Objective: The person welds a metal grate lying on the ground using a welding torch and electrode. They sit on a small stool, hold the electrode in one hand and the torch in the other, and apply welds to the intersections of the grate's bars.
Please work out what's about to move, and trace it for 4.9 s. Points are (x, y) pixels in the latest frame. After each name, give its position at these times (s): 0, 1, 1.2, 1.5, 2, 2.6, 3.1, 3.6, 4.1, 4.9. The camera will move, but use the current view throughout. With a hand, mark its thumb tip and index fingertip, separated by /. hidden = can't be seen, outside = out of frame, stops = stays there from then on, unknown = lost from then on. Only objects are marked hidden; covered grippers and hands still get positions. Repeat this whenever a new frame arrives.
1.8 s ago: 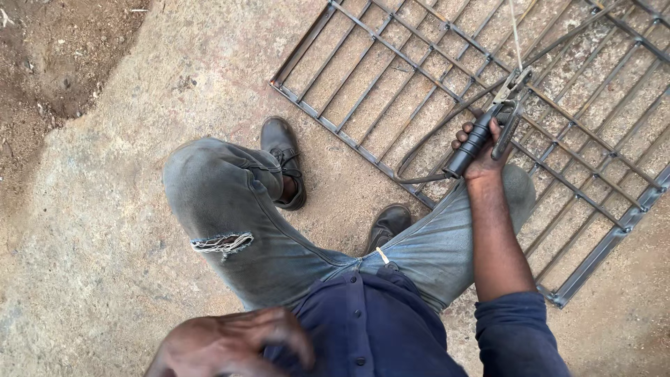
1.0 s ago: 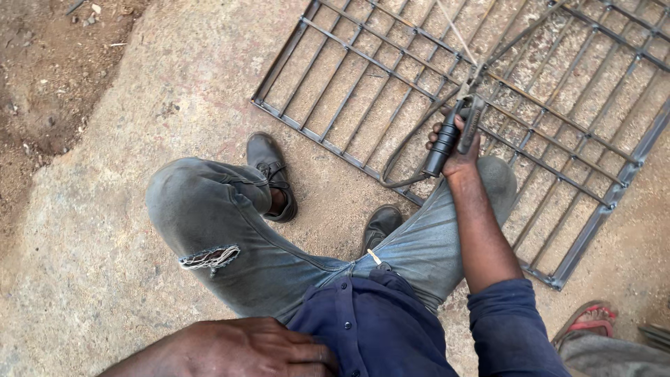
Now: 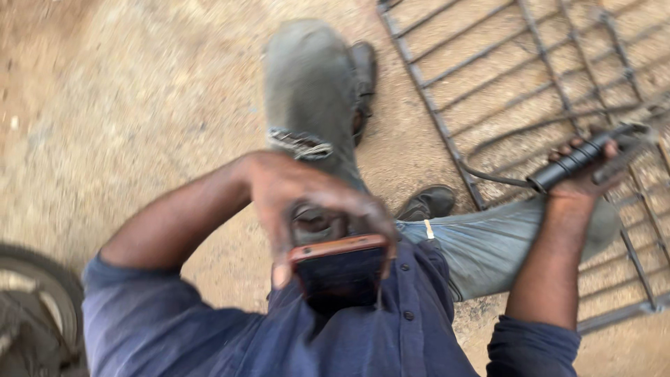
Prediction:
black welding electrode holder: (595, 155) (541, 116) (546, 120) (516, 120) (456, 120) (463, 85) (469, 71) (470, 71) (468, 74) (456, 68)
pink smartphone: (339, 270) hidden hidden hidden hidden (283, 265) stops
left hand: (274, 280)/(381, 246) (471, 135)/(526, 102) (662, 93)/outside (588, 3)/outside outside outside outside outside outside (367, 4)/outside
right hand: (613, 144)/(594, 133) (578, 110)/(547, 100) (577, 106)/(556, 99) (542, 105)/(536, 104) (461, 105)/(453, 111) (463, 67)/(460, 77) (468, 54)/(465, 62) (471, 54)/(466, 65) (470, 57)/(464, 69) (457, 51)/(452, 62)

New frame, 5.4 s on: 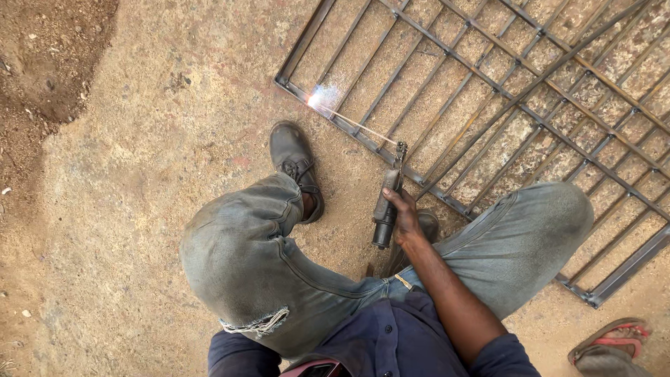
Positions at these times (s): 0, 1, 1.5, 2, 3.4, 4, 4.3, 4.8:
black welding electrode holder: (389, 199) (404, 199) (413, 256) (417, 282) (416, 244) stops
long thin welding rod: hidden (204, 231) (193, 235) (305, 181) (226, 132) (225, 138) (226, 143) (223, 144)
left hand: (260, 234)/(249, 228) (210, 241)/(209, 237) (194, 245)/(189, 229) (290, 185)/(296, 180) (277, 135)/(270, 133) (275, 140)/(270, 139) (275, 144)/(290, 139) (276, 142)/(291, 138)
right hand: (381, 187)/(382, 184) (398, 209)/(387, 193) (410, 242)/(411, 237) (408, 276)/(410, 265) (412, 237)/(410, 234) stops

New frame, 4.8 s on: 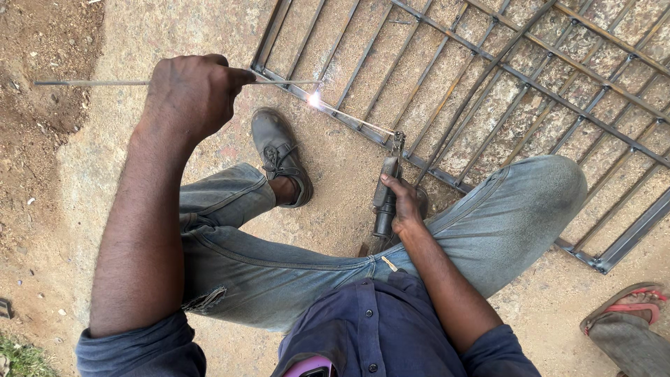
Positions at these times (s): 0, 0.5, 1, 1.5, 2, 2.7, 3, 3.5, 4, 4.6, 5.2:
black welding electrode holder: (388, 186) (388, 186) (385, 186) (384, 185) (383, 187) (385, 136) (393, 193) (418, 243) (419, 214) (413, 214) (412, 217)
long thin welding rod: (180, 83) (176, 85) (175, 89) (179, 92) (179, 92) (178, 66) (138, 110) (222, 146) (252, 126) (228, 135) (223, 136)
left hand: (230, 79)/(247, 77) (221, 91)/(217, 86) (223, 88)/(226, 86) (230, 93)/(246, 89) (225, 95)/(242, 89) (242, 78)/(265, 36) (210, 107)/(251, 80) (278, 137)/(300, 128) (298, 126)/(317, 121) (284, 134)/(292, 127) (276, 136)/(290, 131)
right hand: (381, 175)/(382, 179) (380, 173)/(381, 177) (378, 175)/(379, 177) (378, 174)/(379, 176) (376, 174)/(377, 178) (375, 131)/(380, 129) (381, 185)/(416, 154) (411, 243)/(422, 223) (414, 210)/(416, 205) (409, 208)/(409, 208) (410, 209)/(409, 210)

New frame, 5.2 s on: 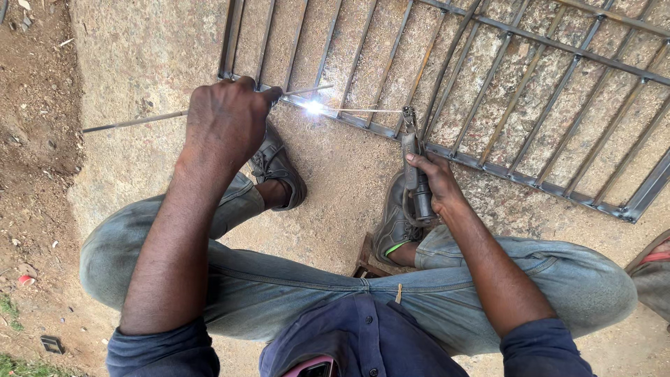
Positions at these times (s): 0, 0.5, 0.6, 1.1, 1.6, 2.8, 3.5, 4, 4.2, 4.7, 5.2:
black welding electrode holder: (415, 168) (413, 167) (413, 167) (410, 167) (409, 166) (398, 175) (431, 165) (450, 166) (447, 166) (442, 167) (441, 167)
long thin welding rod: (208, 108) (208, 110) (208, 110) (203, 113) (203, 115) (205, 120) (207, 117) (209, 120) stops
left hand: (259, 100)/(273, 94) (264, 104)/(261, 103) (266, 101)/(267, 99) (250, 103)/(273, 98) (250, 106)/(272, 100) (250, 114)/(270, 109) (251, 108)/(277, 104) (257, 114)/(279, 108) (260, 112)/(281, 106) (257, 117)/(275, 111) (255, 121)/(255, 122)
right hand: (410, 158)/(411, 163) (409, 158)/(410, 163) (408, 157)/(409, 163) (406, 158)/(408, 163) (404, 158)/(405, 162) (390, 168)/(392, 170) (418, 169)/(435, 152) (442, 168)/(466, 150) (439, 165)/(461, 151) (436, 165)/(455, 152) (437, 163)/(452, 154)

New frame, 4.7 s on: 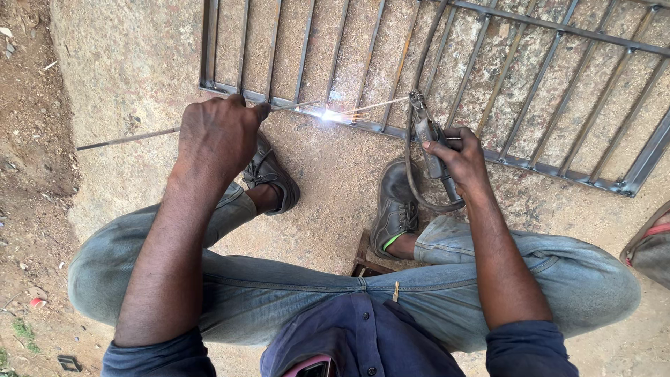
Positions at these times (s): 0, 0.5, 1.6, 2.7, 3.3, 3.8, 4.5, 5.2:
black welding electrode holder: (432, 148) (432, 148) (427, 149) (405, 170) (387, 200) (606, 287) (497, 193) (453, 181)
long thin welding rod: (198, 126) (198, 127) (195, 129) (192, 131) (179, 164) (273, 302) (286, 96) (259, 84)
left hand: (246, 115)/(263, 108) (245, 119)/(245, 121) (246, 119)/(260, 114) (239, 128)/(256, 124) (224, 159)/(251, 149) (320, 284)/(341, 274) (336, 80)/(334, 78) (298, 82)/(307, 89)
right hand: (427, 146)/(445, 133) (427, 145)/(441, 135) (421, 144)/(439, 135) (391, 173)/(421, 160) (367, 212)/(402, 192) outside/(624, 248) (484, 209)/(504, 177) (443, 194)/(455, 177)

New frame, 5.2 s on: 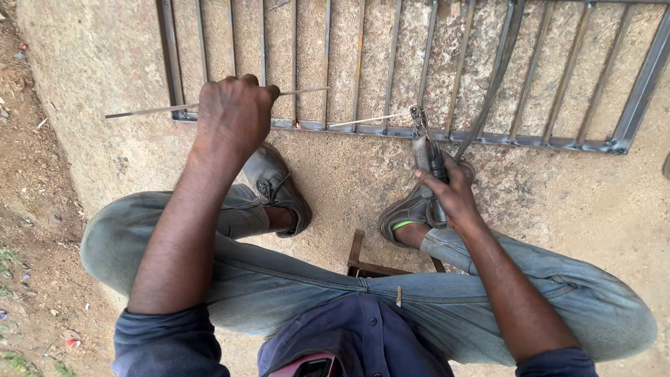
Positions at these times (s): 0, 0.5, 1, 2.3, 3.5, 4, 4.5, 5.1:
black welding electrode holder: (427, 159) (421, 162) (416, 160) (411, 157) (405, 165) (423, 157) (468, 183) (457, 189)
long thin welding rod: (217, 103) (215, 110) (223, 113) (213, 116) (200, 120) (201, 118) (252, 111) (250, 113)
left hand: (252, 94)/(264, 99) (254, 104)/(271, 100) (252, 104)/(271, 96) (245, 112)/(266, 103) (236, 117)/(262, 109) (234, 115)/(263, 110) (274, 104)/(300, 97) (275, 110)/(286, 114)
right hand: (418, 174)/(430, 155) (409, 177)/(425, 153) (402, 184)/(429, 150) (399, 182)/(424, 150) (390, 190)/(419, 154) (406, 185)/(442, 149) (454, 205)/(489, 176) (440, 205)/(474, 178)

